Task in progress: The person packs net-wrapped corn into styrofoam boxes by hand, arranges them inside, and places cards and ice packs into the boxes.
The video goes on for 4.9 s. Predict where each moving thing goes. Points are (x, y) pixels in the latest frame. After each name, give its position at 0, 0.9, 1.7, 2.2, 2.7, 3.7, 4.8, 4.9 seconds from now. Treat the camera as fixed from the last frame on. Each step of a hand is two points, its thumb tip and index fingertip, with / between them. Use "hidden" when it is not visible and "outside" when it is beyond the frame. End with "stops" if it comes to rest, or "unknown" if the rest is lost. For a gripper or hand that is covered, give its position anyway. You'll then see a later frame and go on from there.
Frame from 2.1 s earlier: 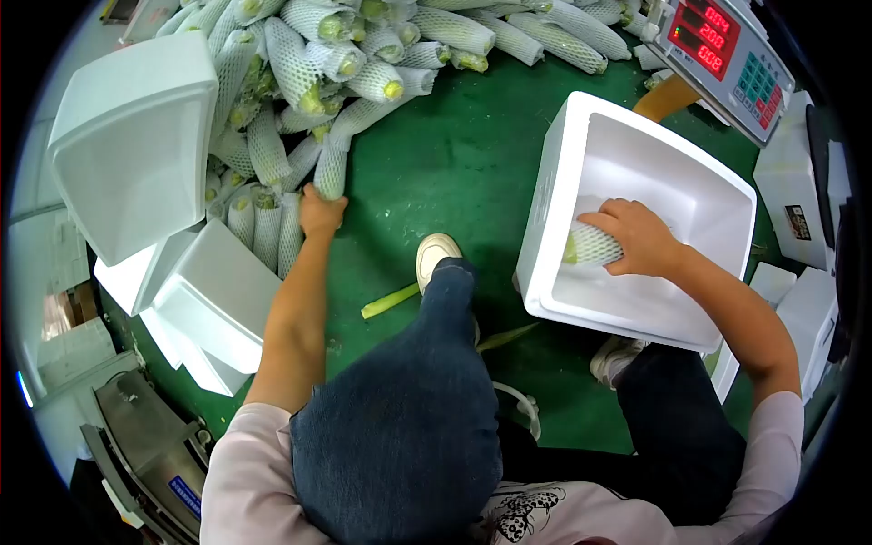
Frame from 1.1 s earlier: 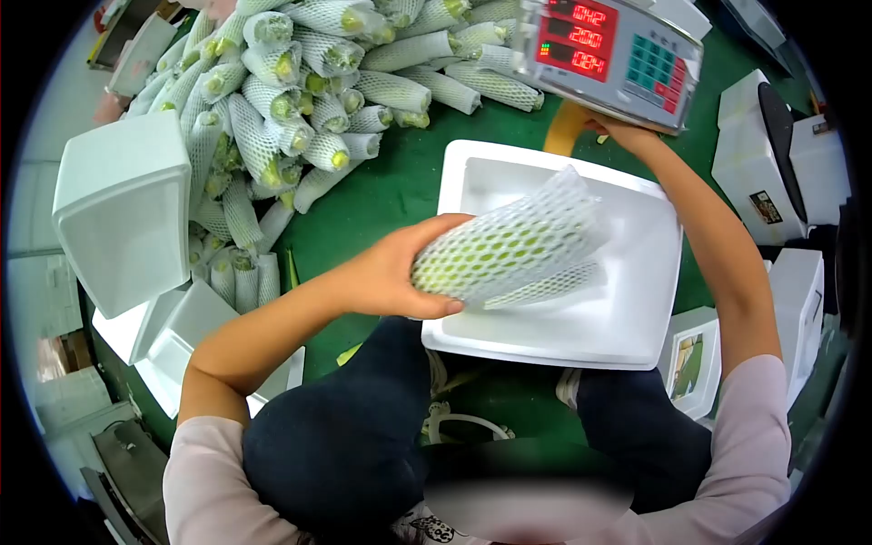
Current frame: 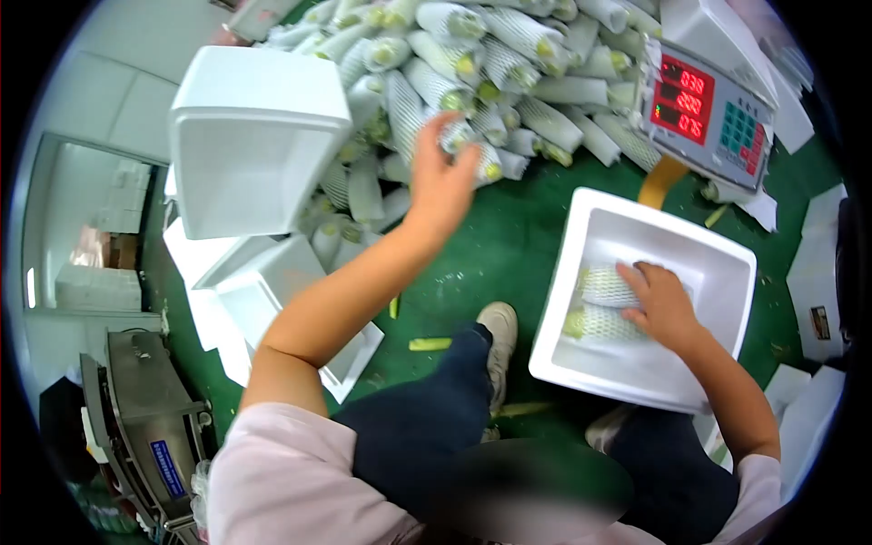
net-wrapped corn: (456, 136) (628, 258) (639, 264) stops
net-wrapped corn: hidden (441, 124) (524, 244) (635, 316) (656, 328) (706, 359) stops
net-wrapped corn: hidden (478, 157) (478, 157) (484, 162) (630, 293) (668, 327) (773, 347) (764, 349)
net-wrapped corn: hidden hidden hidden hidden hidden (443, 330) (668, 321) (698, 317)
left hand: (476, 146)/(457, 118) (454, 143)/(419, 134) (438, 299)/(503, 272) (467, 140)/(471, 146) (565, 340)/(587, 272) (353, 254)/(345, 231) (700, 359)/(771, 302) (661, 406)/(716, 364)
right hand: (631, 318)/(626, 267) (641, 303)/(638, 250) (636, 318)/(624, 260) (706, 286)/(678, 292) (667, 331)/(654, 258) (743, 282)/(710, 266) (756, 348)/(776, 293) (754, 374)/(774, 334)

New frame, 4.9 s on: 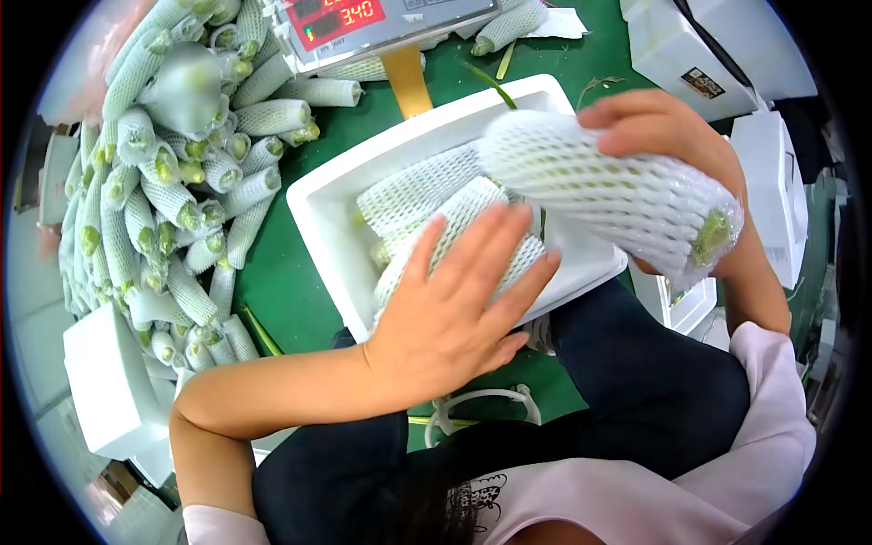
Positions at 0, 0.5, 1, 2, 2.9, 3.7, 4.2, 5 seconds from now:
net-wrapped corn: (606, 188) (525, 183) hidden hidden (545, 184) (545, 184) (545, 184) hidden
net-wrapped corn: (443, 232) (417, 201) (429, 186) (450, 162) stops
net-wrapped corn: hidden hidden hidden (388, 346) (446, 267) (490, 265) stops
net-wrapped corn: hidden hidden hidden hidden (404, 134) (485, 211) (469, 214) (469, 214)
left hand: (513, 332)/(545, 250) (452, 278)/(491, 252) (365, 292)/(389, 271) (323, 304)/(354, 251) (402, 218)/(367, 99) (461, 245)/(498, 200) (429, 294)/(387, 238) (446, 270)/(442, 213)
right hand: (615, 232)/(604, 160) (559, 257)/(543, 240) (458, 214)/(395, 196) (421, 289)/(336, 285) (519, 270)/(487, 224) (637, 207)/(628, 194) (658, 286)/(684, 267) (691, 166)/(702, 107)

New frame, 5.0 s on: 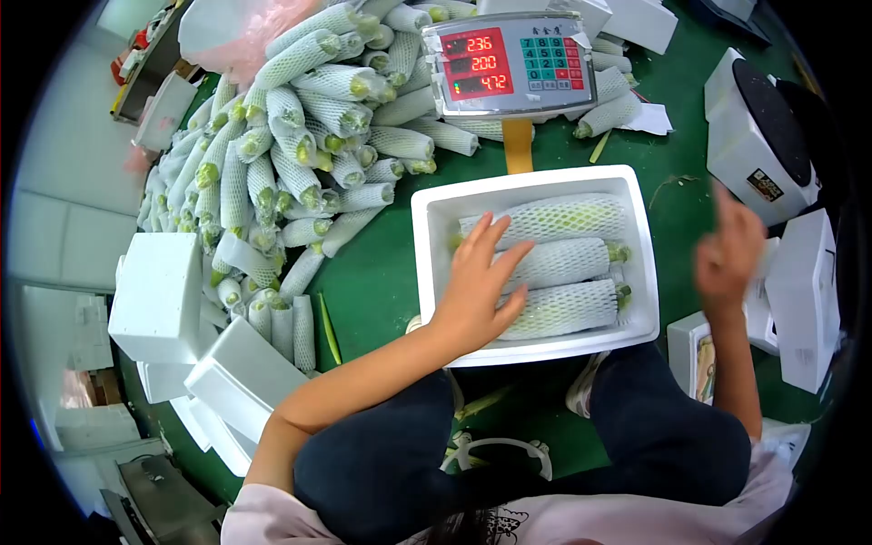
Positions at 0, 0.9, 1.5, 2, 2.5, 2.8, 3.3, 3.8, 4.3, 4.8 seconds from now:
white styrofoam box: (534, 266) (534, 266) (534, 266) (534, 266) (542, 265) (564, 261) (808, 311) hidden hidden hidden
white styrofoam box: (245, 381) (245, 381) (245, 381) (245, 381) (245, 381) (245, 381) (245, 381) (248, 405) (357, 276) (496, 264)
white ice pack: hidden (717, 499) (749, 493) (518, 266) (502, 281) (492, 289) hidden hidden hidden hidden
left hand: (518, 286)/(527, 241) (401, 317)/(416, 279) (389, 444)/(390, 416) (373, 274)/(367, 241) (463, 279)/(471, 255) (384, 387)/(394, 358) (363, 422)/(363, 407) (288, 459)/(258, 464) (365, 380)/(361, 362) (273, 320)/(249, 316)
right hand: (714, 239)/(720, 188) (714, 508)/(729, 490) (740, 509)/(758, 506) (530, 275)/(546, 240) (543, 369)/(516, 340) (610, 343)/(601, 327) (798, 376)/(816, 351) (790, 273)/(804, 259) (477, 391)/(415, 385) (578, 332)/(530, 273)

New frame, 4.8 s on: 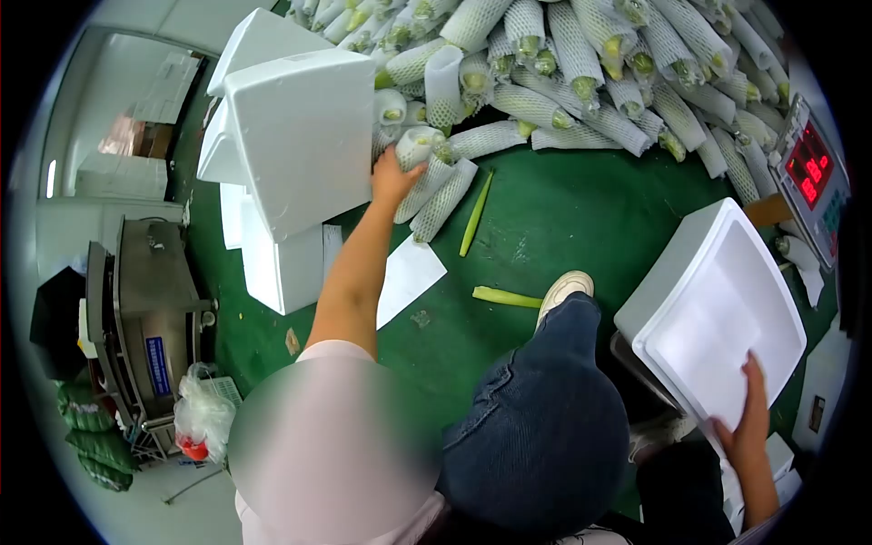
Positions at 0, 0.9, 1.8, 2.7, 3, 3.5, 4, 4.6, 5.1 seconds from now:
net-wrapped corn: (417, 147) (693, 334) (679, 356) stops
net-wrapped corn: (425, 188) (427, 181) (698, 313) stops
net-wrapped corn: (444, 200) (444, 200) (461, 200) (732, 283) (737, 289) stops
net-wrapped corn: (484, 139) (484, 139) (484, 139) (496, 167) (597, 256) (733, 346) (692, 344) (710, 340) (703, 338)
net-wrapped corn: (443, 86) (443, 86) (443, 86) (443, 86) (440, 82) (435, 76) (430, 70) (538, 232) (813, 366)
left hand: (423, 166)/(394, 145) (426, 207)/(406, 194) (461, 235)/(444, 220) (498, 177)/(481, 160) (575, 263)/(593, 262) (626, 203)/(631, 198) (463, 103)/(440, 84) (499, 175)/(543, 189) (744, 403)/(752, 358)
right hand: (723, 420)/(750, 359) (696, 373)/(709, 327) (712, 340)/(714, 303) (720, 342)/(724, 304) (715, 337)/(699, 315) (728, 412)/(758, 341) (704, 384)/(723, 328) (730, 379)/(760, 315) (796, 351)/(787, 311)

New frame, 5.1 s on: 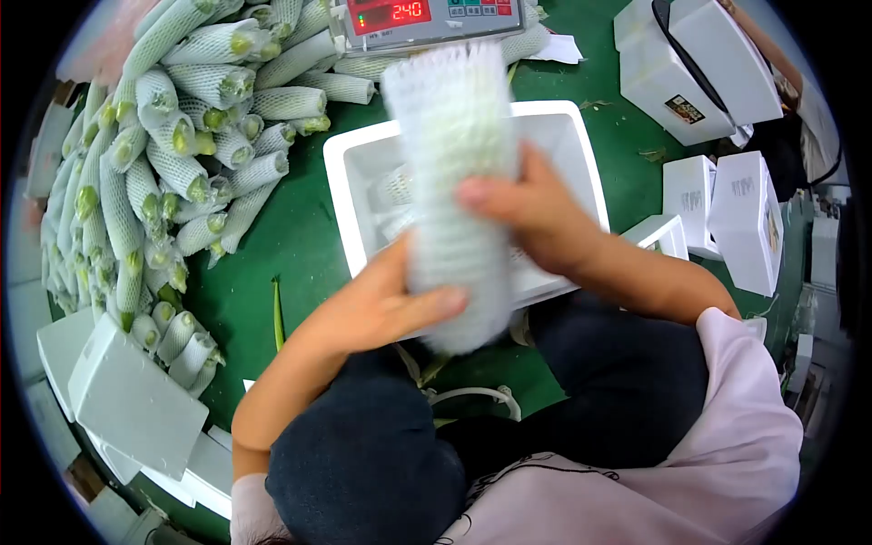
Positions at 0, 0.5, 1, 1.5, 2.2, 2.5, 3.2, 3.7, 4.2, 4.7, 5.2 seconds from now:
net-wrapped corn: (435, 251) (447, 243) (570, 147) (567, 155) (492, 226) (492, 226) (492, 226) (492, 226) (492, 226) (492, 226) (482, 259)
net-wrapped corn: (456, 198) (534, 193) (526, 193) (513, 194) (513, 194) (513, 194) hidden hidden hidden hidden hidden
net-wrapped corn: hidden hidden hidden (168, 162) (457, 184) (459, 168) (525, 155) (527, 185) (497, 203) stops
net-wrapped corn: hidden hidden hidden hidden (141, 98) (161, 110) (409, 178) (490, 135) (481, 158) stops
net-wrapped corn: hidden hidden hidden hidden hidden hidden hidden hidden (237, 214) (221, 256) (295, 299)
left hand: (468, 305)/(463, 231) (446, 243)/(471, 201) (537, 259)/(521, 121) (174, 159)/(177, 173) (372, 171)/(363, 128) (154, 119)/(176, 128) (388, 246)/(378, 192) (498, 256)/(509, 194) (213, 199)/(233, 196) (159, 251)/(199, 208) (238, 295)/(303, 257)
right hand: (459, 190)/(436, 154) (563, 248)/(544, 221) (545, 210)/(532, 153) (575, 216)/(560, 171) (511, 214)/(483, 163) (515, 185)/(496, 164) (562, 249)/(528, 237) (544, 156)/(511, 106) (543, 215)/(528, 178) (586, 185)/(580, 165) (534, 274)/(519, 223)

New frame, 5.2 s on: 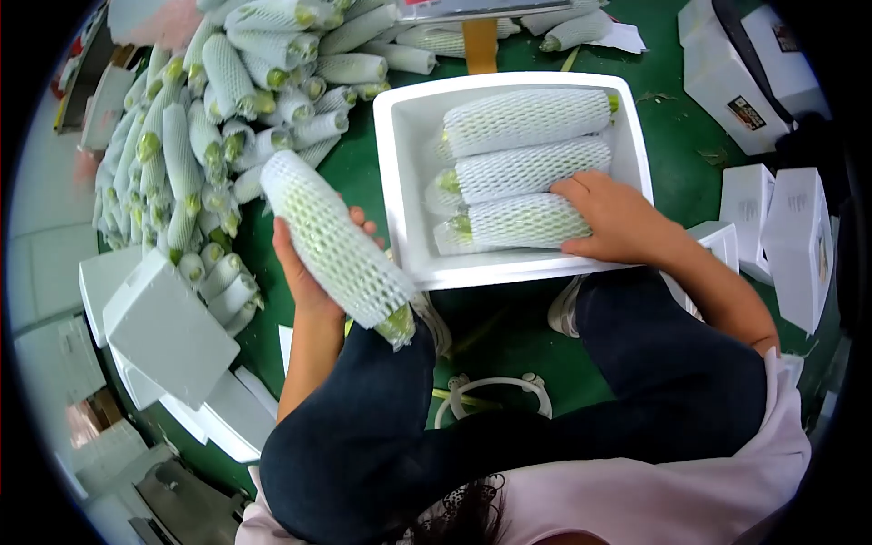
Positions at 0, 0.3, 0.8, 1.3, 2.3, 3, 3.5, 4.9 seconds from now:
net-wrapped corn: (518, 222) (533, 215) (516, 350) (253, 237) (248, 281) stops
net-wrapped corn: (525, 170) (525, 170) (525, 170) (525, 170) (528, 174) (291, 302) (291, 302) hidden
net-wrapped corn: (337, 245) (265, 266) (565, 225) (534, 227) (534, 227) (506, 208) (509, 212) (559, 225)
net-wrapped corn: hidden hidden hidden hidden hidden (183, 135) (238, 65) (582, 165)
left hand: (274, 220)/(341, 197) (200, 244)/(275, 200) (567, 209)/(578, 132) (261, 262)/(267, 239) (332, 219)/(317, 161) (238, 166)/(202, 154) (250, 71)/(201, 59) (556, 183)/(557, 126)
right hand: (569, 245)/(558, 190) (599, 226)/(542, 197) (585, 368)/(507, 317) (679, 151)/(669, 110) (594, 186)/(550, 134) (566, 217)/(532, 185) (587, 204)/(546, 189) (713, 291)/(712, 304)

